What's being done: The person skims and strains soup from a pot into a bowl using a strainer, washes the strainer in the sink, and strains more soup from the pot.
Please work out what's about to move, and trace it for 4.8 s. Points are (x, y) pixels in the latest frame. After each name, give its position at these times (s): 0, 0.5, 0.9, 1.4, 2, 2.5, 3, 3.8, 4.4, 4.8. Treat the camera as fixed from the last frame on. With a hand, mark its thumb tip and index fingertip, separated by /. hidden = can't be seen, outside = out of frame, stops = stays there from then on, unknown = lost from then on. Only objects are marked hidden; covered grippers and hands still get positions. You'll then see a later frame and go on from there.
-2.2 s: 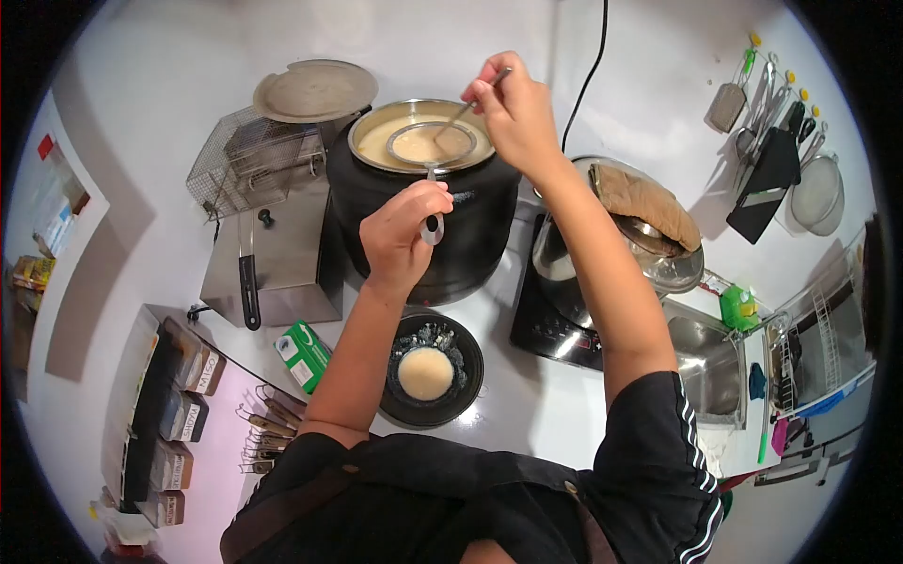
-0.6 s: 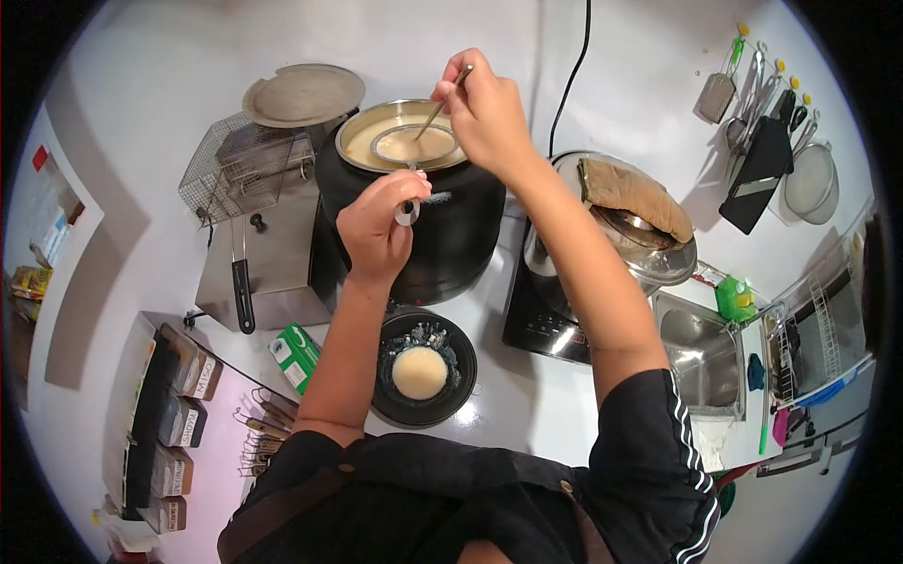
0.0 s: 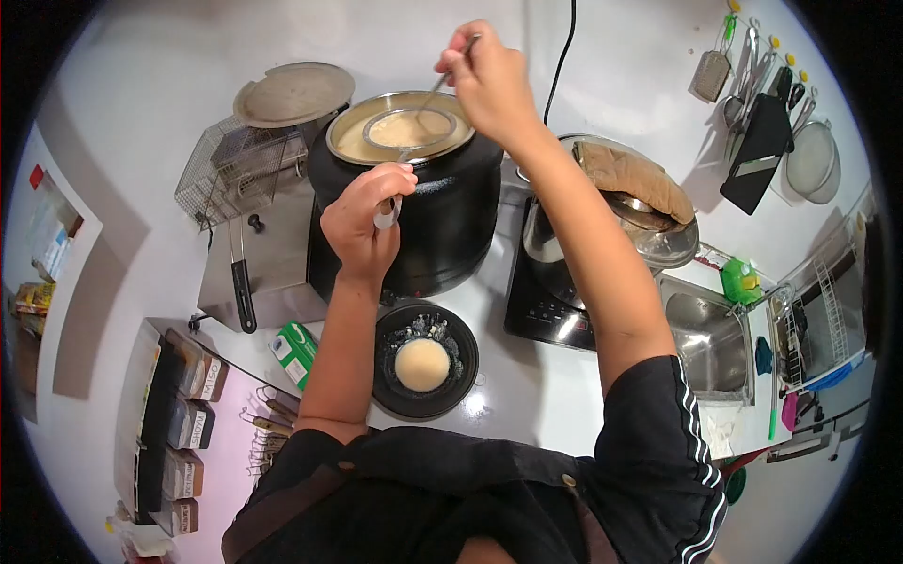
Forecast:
metal mesh skimmer strainer: (409, 131) (409, 125) (407, 129) (396, 128) (394, 134) (392, 135) (382, 133) (376, 129) (378, 152) (360, 236)
metal chopstick: (446, 75) (429, 72) (450, 71) (425, 78) (443, 87) (430, 91) (425, 104) (459, 93) (497, 157) (628, 313)
left hand: (382, 192)/(405, 187) (369, 165)/(389, 161) (375, 182)/(393, 174) (385, 187)/(394, 184) (392, 194)/(399, 189) (391, 193)/(397, 190) (385, 192)/(397, 193) (377, 193)/(386, 192) (349, 198)/(370, 179) (304, 314)/(321, 316)
right hand: (449, 52)/(454, 49) (444, 39)/(447, 36) (450, 39)/(458, 37) (427, 53)/(433, 45) (448, 67)/(456, 62) (436, 74)/(444, 64) (430, 83)/(439, 74) (480, 98)/(495, 92) (528, 164)/(539, 160) (664, 350)/(677, 344)

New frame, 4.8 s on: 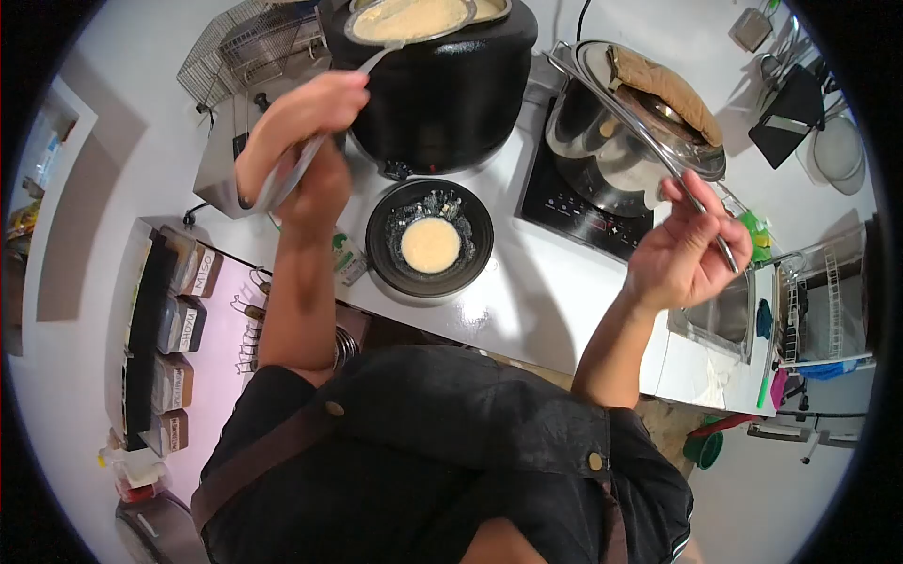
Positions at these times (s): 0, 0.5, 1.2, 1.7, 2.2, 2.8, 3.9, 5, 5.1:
metal mesh skimmer strainer: (408, 21) (428, 227) (426, 208) (407, 208) (424, 204) (439, 225) (434, 226) stops
metal chopstick: (677, 176) (646, 212) (640, 224) (578, 219) (529, 244) (497, 267) (448, 248) (473, 245) (495, 244)
left hand: (324, 107)/(344, 109) (364, 194)/(374, 192) (326, 175)/(332, 167) (308, 176)/(306, 163) (312, 174)/(307, 163) (313, 278)/(299, 280) (347, 304)/(343, 308) (340, 308)/(334, 311) (338, 310)/(330, 313)
right hand: (714, 221)/(726, 220) (701, 270)/(704, 270) (686, 269)/(690, 270) (637, 249)/(649, 249) (564, 263)/(580, 268) (532, 317)/(526, 290) (496, 311)/(481, 281) (500, 309)/(495, 281) (509, 306)/(505, 273)

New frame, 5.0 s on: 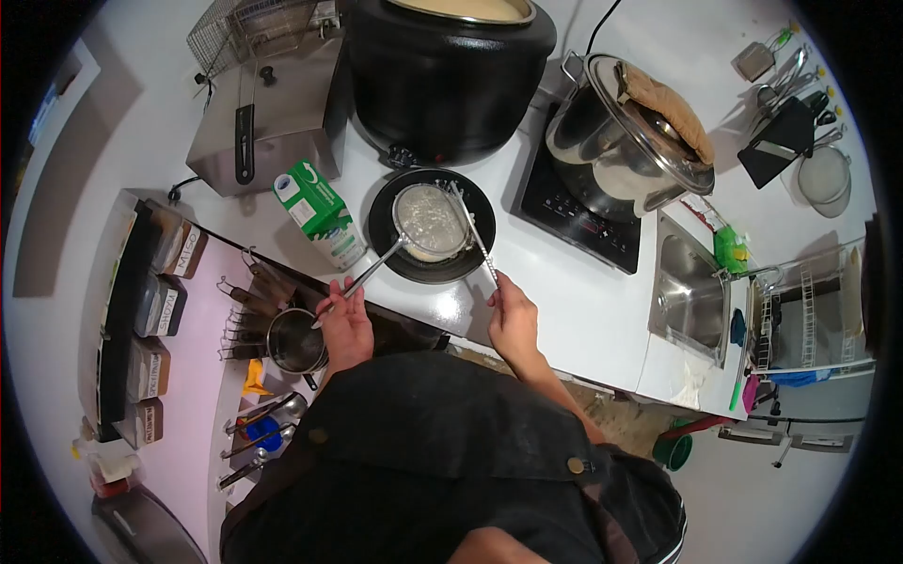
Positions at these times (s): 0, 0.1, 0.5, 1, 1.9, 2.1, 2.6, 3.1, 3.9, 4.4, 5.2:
metal mesh skimmer strainer: (430, 220) (432, 221) (444, 218) (437, 205) outside outside outside outside outside outside outside
metal chopstick: (477, 237) (500, 237) (528, 236) (505, 238) (562, 217) (574, 234) (596, 228) (594, 232) (614, 251) (606, 245) (606, 245)
left hand: (335, 294)/(327, 297) (333, 296)/(324, 298) (389, 339)/(377, 334) (409, 335)/(401, 339) outside outside outside outside outside outside outside
right hand: (500, 301)/(497, 273) (510, 299)/(509, 265) (536, 293)/(537, 272) (558, 289)/(536, 256) (577, 290)/(580, 262) (578, 302)/(585, 273) (595, 294)/(603, 268) (592, 299)/(601, 273) (605, 311)/(616, 286) (600, 306)/(610, 281) (600, 304)/(609, 281)

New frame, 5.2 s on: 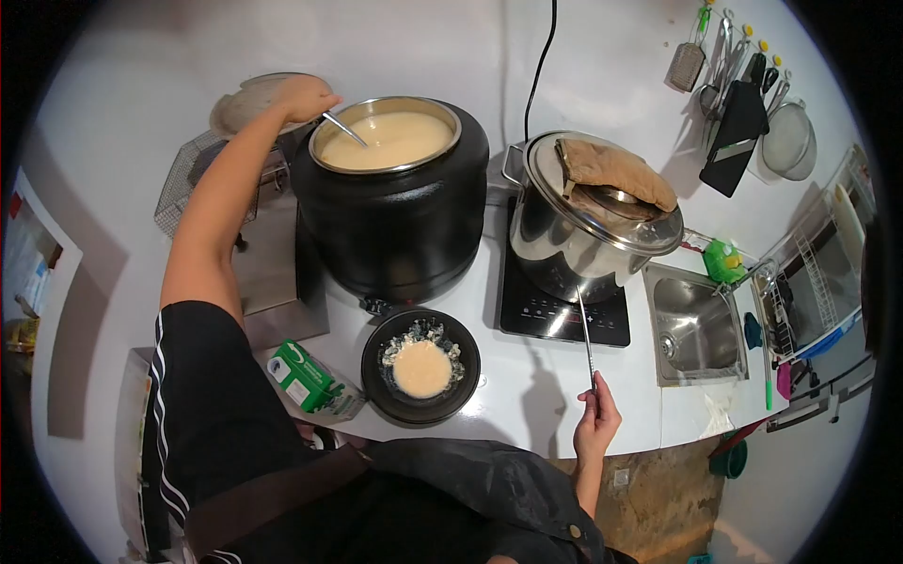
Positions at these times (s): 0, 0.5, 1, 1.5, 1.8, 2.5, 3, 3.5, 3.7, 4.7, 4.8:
metal mesh skimmer strainer: (353, 135) (400, 144) (408, 140) (408, 136) (402, 138) (396, 132) (393, 134) (388, 133) (383, 135) stops
metal chopstick: (587, 340) (565, 326) (566, 327) (561, 325) (558, 245) (422, 117) (431, 116) (418, 109) (415, 120) (429, 119) (428, 131)
left hand: (342, 100)/(319, 110) (301, 113)/(282, 129) (294, 120)/(281, 131) (288, 122)/(275, 133) (277, 120)/(261, 128) (263, 126)/(253, 127) (260, 130)/(249, 135) (257, 131)/(249, 139) stops
right hand: (593, 397)/(596, 374) (579, 385)/(580, 362) (579, 385)/(579, 361) (577, 385)/(576, 361) (604, 313)/(598, 285) (474, 97)/(451, 98) (476, 97)/(459, 98) (463, 98)/(449, 95) (465, 101)/(454, 97) (471, 115)/(457, 110) (474, 117)/(461, 113)

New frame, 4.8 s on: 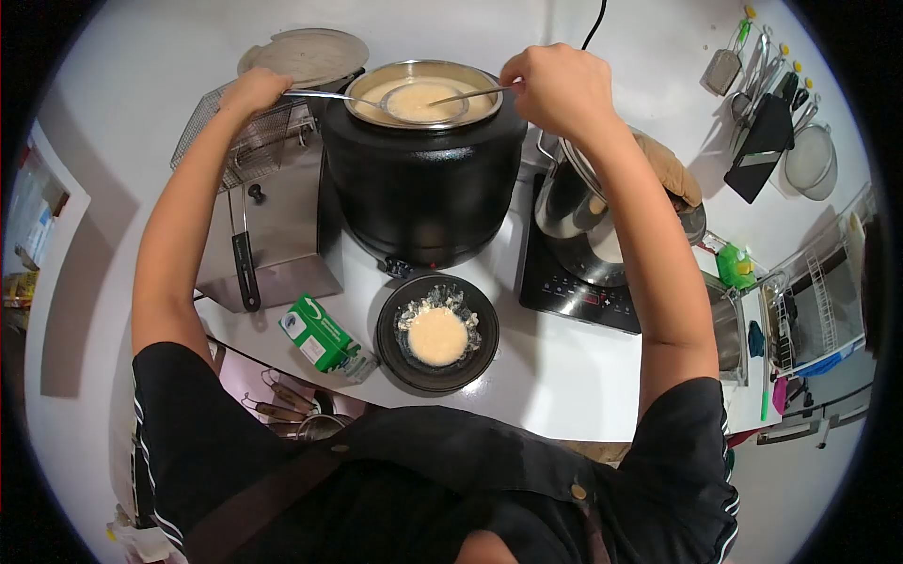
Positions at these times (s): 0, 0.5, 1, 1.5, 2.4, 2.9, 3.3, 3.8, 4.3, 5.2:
metal mesh skimmer strainer: (422, 102) (430, 93) (429, 94) (427, 98) (429, 89) (425, 85) (395, 103) (431, 95) (439, 93) (440, 90)
metal chopstick: (473, 94) (469, 92) (471, 85) (467, 94) (509, 87) (512, 312) (449, 379) stops
left hand: (286, 83)/(275, 88) (295, 77)/(280, 84) (294, 79)/(281, 83) (289, 77)/(277, 86) (291, 75)/(278, 81) (279, 71)/(267, 81) (283, 77)/(289, 67) (277, 80)/(280, 74) (287, 80)/(283, 81) (293, 74)/(289, 71)
right hand: (526, 84)/(513, 79) (529, 83)/(513, 76) (523, 81)/(507, 75) (529, 88)/(513, 78) (563, 99)/(549, 82) (559, 306)/(547, 296) (538, 328)/(533, 327) (503, 380)/(510, 372) (286, 327)/(288, 306) (289, 348)/(297, 316)

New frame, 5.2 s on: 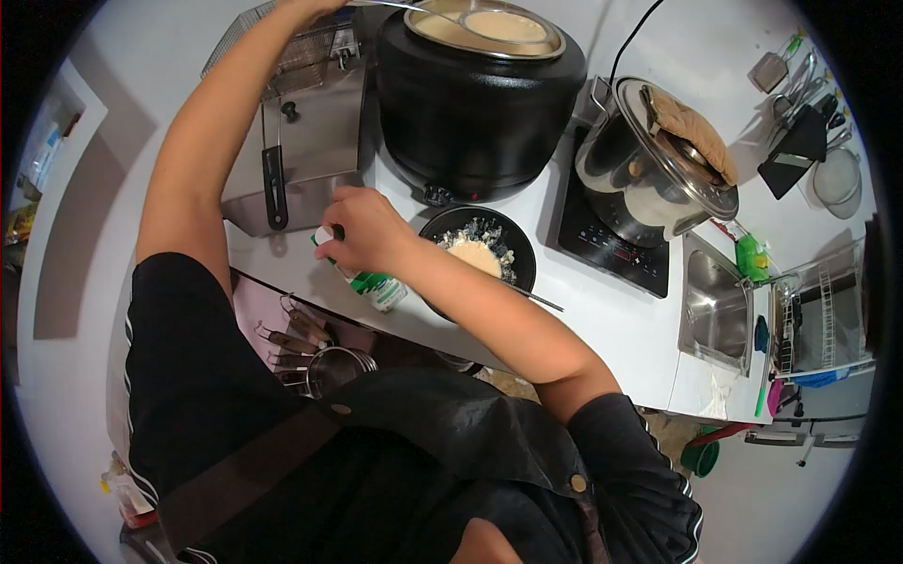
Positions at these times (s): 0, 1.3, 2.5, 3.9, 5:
metal mesh skimmer strainer: (501, 27) (501, 23) (499, 15) (467, 14) (482, 22)
metal chopstick: (519, 292) (519, 292) (519, 292) (546, 272) (564, 2)
green and white milk carton: (361, 272) (364, 285) (309, 226) (305, 239) (305, 239)
right hand: (323, 265)/(335, 230) (318, 249)/(328, 237) (312, 257)/(302, 222) (589, 295)/(575, 275) (612, 11)/(607, 7)

